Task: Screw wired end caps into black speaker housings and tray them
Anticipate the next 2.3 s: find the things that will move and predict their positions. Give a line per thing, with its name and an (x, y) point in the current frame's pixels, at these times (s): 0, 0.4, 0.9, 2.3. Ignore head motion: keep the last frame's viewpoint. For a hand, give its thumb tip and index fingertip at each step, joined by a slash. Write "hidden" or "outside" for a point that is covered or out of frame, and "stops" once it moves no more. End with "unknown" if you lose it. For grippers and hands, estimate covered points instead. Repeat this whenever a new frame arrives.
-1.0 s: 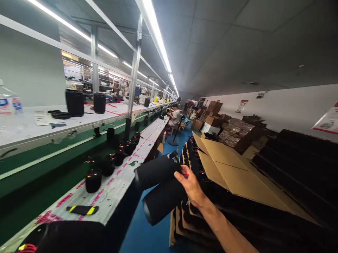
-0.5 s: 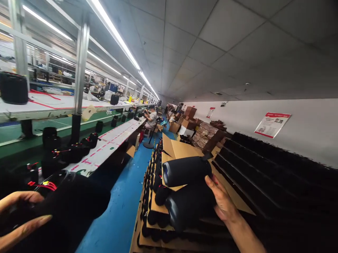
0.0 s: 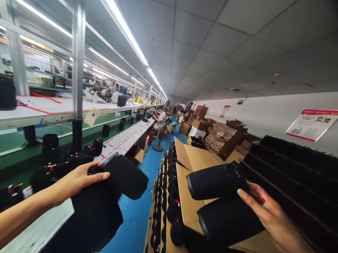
pair of black speaker housings: (224, 202) (196, 149) (188, 141) (178, 136)
pair of black speaker housings: (108, 197) (134, 140) hidden (169, 123)
left hand: (112, 167)/(108, 171) (138, 134)/(134, 133) unknown
right hand: (241, 189)/(238, 183) (200, 140)/(206, 143) (191, 135)/(194, 135) (179, 134)/(181, 134)

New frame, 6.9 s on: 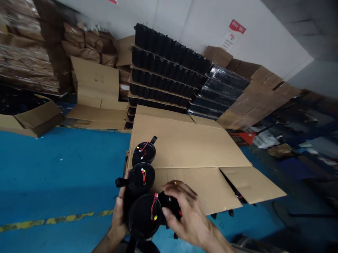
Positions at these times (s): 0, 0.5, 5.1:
right hand: (165, 213)/(163, 195) (188, 212)/(179, 189) outside

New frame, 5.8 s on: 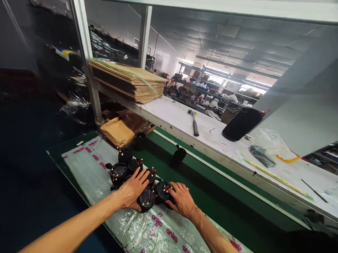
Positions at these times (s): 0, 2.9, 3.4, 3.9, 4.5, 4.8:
black wired speaker housing: (146, 199) hidden outside outside outside outside
black wired speaker housing: (162, 192) (226, 252) stops
right hand: (167, 201)/(166, 191) outside outside outside outside outside

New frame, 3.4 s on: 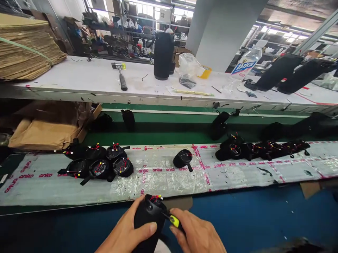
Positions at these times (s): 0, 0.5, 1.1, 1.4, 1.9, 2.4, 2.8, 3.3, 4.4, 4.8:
yellow and black hand tool: (176, 223) (162, 228) (164, 232) (166, 233) (164, 236) (166, 228) (162, 231) (162, 232) (162, 237) (171, 237)
black wired speaker housing: (148, 225) (139, 229) (140, 234) (142, 236) (141, 238) (141, 235) (139, 237) (139, 237) (141, 243) (139, 247)
left hand: (152, 219)/(149, 194) (147, 223)/(149, 202) (148, 227)/(149, 197) (151, 227)/(151, 198) (151, 232)/(150, 202) (150, 226)/(153, 200) (150, 229)/(153, 201) (150, 232)/(153, 203) (153, 235)/(155, 206) (147, 236)/(154, 207)
right hand: (177, 229)/(170, 216) (166, 227)/(162, 222) (168, 236)/(163, 227) (170, 236)/(166, 227) (179, 246)/(168, 231) (165, 229)/(166, 228) (161, 235)/(161, 230) (162, 233)/(162, 234) (160, 242)/(162, 243) (166, 239)/(165, 235)

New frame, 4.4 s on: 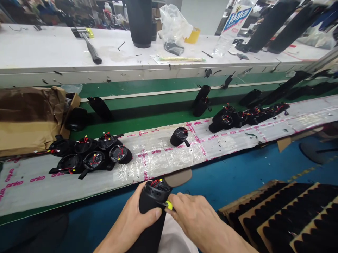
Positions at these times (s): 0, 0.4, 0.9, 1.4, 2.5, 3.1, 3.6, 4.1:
yellow and black hand tool: (170, 205) (178, 203) (178, 203) (174, 204) (175, 207) (170, 207) (168, 211) (163, 208)
black wired speaker housing: (152, 214) (150, 218) (153, 215) (149, 215) (150, 215) (148, 216) (145, 214) (143, 213)
left hand: (161, 206)/(158, 182) (156, 208)/(158, 183) (148, 197)/(148, 178) (152, 207)/(149, 176) (156, 210)/(156, 178) (155, 205)/(154, 182) (153, 204)/(141, 176) (153, 201)/(140, 180)
right hand: (169, 209)/(171, 210) (174, 206)/(172, 203) (168, 195)/(166, 187) (172, 209)/(174, 207) (172, 207)/(176, 208) (168, 209)/(173, 209) (167, 215)/(165, 212) (163, 209)/(163, 208)

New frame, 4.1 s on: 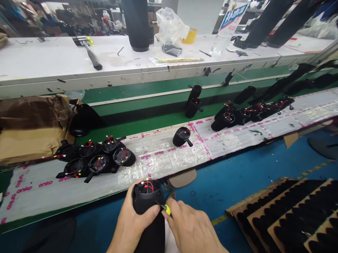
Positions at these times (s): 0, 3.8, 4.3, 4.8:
yellow and black hand tool: (168, 209) hidden hidden (184, 186)
black wired speaker housing: (149, 214) (164, 141) stops
black wired speaker housing: hidden (128, 141) (149, 165) (165, 190)
left hand: (158, 202)/(145, 182) (90, 145)/(113, 125) (139, 160)/(150, 149) (170, 190)/(166, 167)

